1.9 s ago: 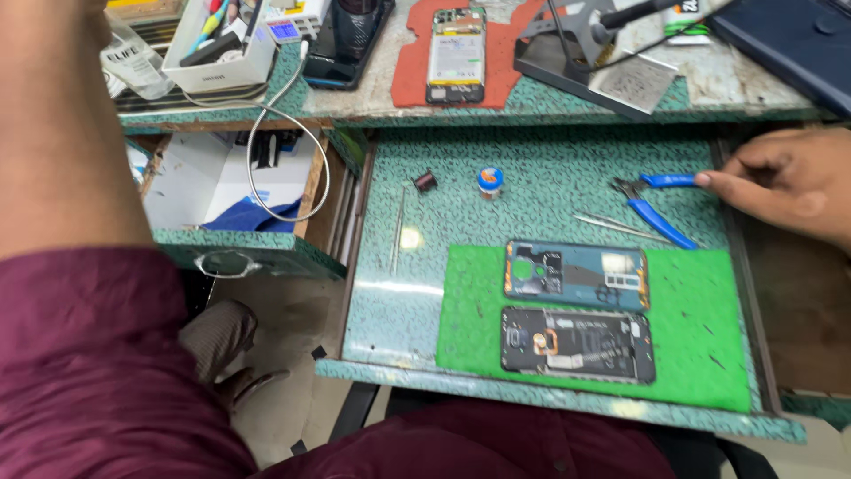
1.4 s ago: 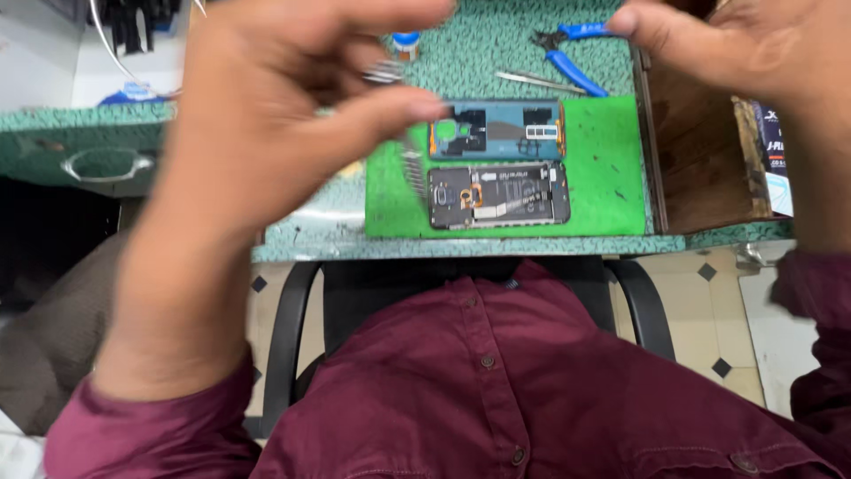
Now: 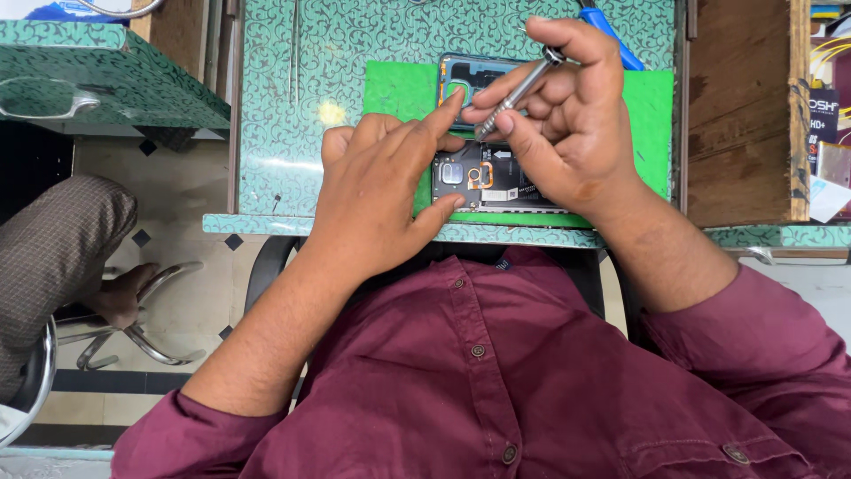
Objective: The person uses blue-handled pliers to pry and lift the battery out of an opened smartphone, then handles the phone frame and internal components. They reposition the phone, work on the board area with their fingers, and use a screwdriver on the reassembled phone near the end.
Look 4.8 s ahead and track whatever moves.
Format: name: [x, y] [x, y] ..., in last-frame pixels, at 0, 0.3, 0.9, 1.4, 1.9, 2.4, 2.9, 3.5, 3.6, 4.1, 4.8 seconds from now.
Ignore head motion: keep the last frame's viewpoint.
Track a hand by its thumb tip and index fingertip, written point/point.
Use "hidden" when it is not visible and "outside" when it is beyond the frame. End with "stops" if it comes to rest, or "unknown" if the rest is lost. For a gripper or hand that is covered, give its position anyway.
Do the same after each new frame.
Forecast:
silver precision screwdriver: [516, 94] [505, 99] [486, 109] [484, 111] [472, 106] [458, 120] [472, 120] [555, 123] [574, 125] [534, 161] [555, 161]
left hand: [458, 208]/[457, 89] [459, 207]/[451, 81] [460, 207]/[435, 71] [457, 209]/[389, 55] [458, 211]/[382, 57] [457, 210]/[384, 57] [445, 205]/[392, 64] [436, 203]/[401, 58] [436, 206]/[400, 58] [413, 197]/[370, 55] [392, 200]/[349, 90]
right hand: [506, 117]/[543, 36] [494, 121]/[524, 53] [466, 134]/[485, 75] [455, 127]/[464, 97] [446, 138]/[429, 79] [436, 146]/[429, 97] [465, 150]/[441, 74] [527, 135]/[577, 47] [545, 133]/[576, 47] [513, 232]/[516, 145] [527, 234]/[547, 150]

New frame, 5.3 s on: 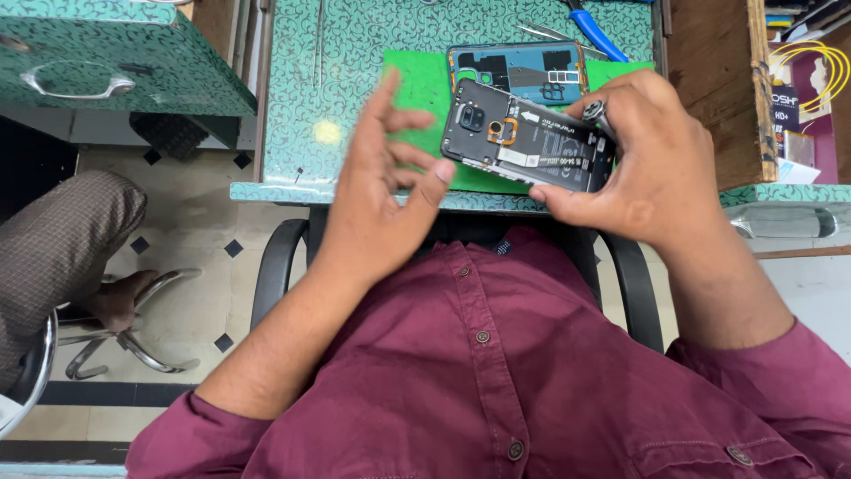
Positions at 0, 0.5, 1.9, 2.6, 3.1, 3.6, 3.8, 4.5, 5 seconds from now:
silver precision screwdriver: [597, 116] [569, 239] [555, 190] [555, 191] [566, 193] [549, 170] [532, 162] [533, 153] [535, 129]
opened black smartphone: [528, 140] [468, 237] [484, 282] [489, 276] [496, 251] [486, 254] [483, 247] [478, 235] [461, 216]
left hand: [444, 170]/[398, 82] [420, 189]/[445, 190] [504, 234]/[498, 251] [509, 237]/[510, 236] [508, 236]/[473, 251] [501, 200]/[489, 220] [488, 199]/[473, 225] [485, 192]/[478, 210] [462, 172]/[480, 173]
right hand: [539, 194]/[578, 118] [516, 279]/[529, 228] [520, 230]/[524, 217] [526, 225]/[520, 217] [525, 225]/[528, 219] [530, 202]/[513, 198] [533, 193]/[498, 183] [512, 193]/[495, 181] [524, 156]/[495, 145]

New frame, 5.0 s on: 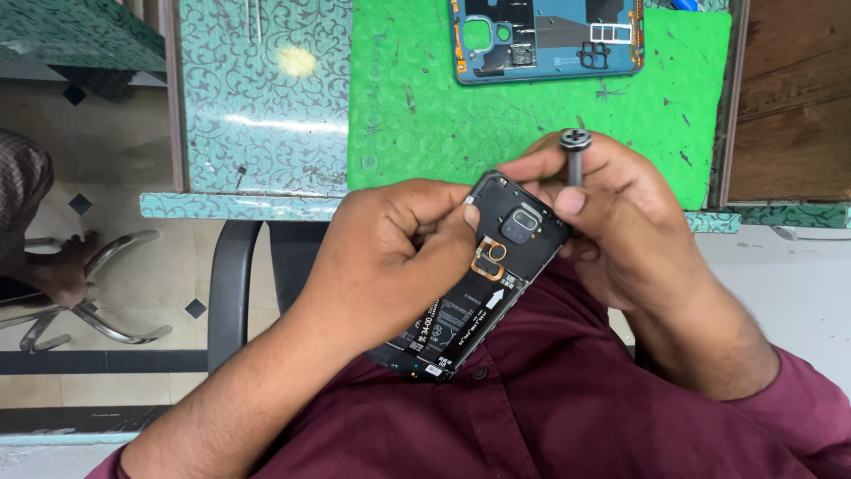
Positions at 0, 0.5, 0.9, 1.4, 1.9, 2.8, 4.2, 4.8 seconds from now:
silver precision screwdriver: [574, 161] [580, 180] [744, 149] [630, 164] [607, 164] [554, 108] [540, 126] [606, 86]
opened black smartphone: [468, 278] [463, 278] [462, 268] [461, 239] [453, 237] [455, 243] stops
left hand: [471, 223]/[495, 218] [487, 201]/[525, 192] [482, 183]/[499, 204] [466, 139]/[503, 141] [461, 137]/[495, 148] [466, 151]/[491, 147] [466, 153]/[495, 148] [471, 149]/[498, 148]
right hand: [557, 199]/[516, 175] [525, 215]/[507, 186] [815, 72]/[649, 149] [590, 161]/[575, 148] [543, 162]/[543, 150] [545, 132]/[545, 59] [510, 161]/[537, 83] [562, 107]/[663, 7]

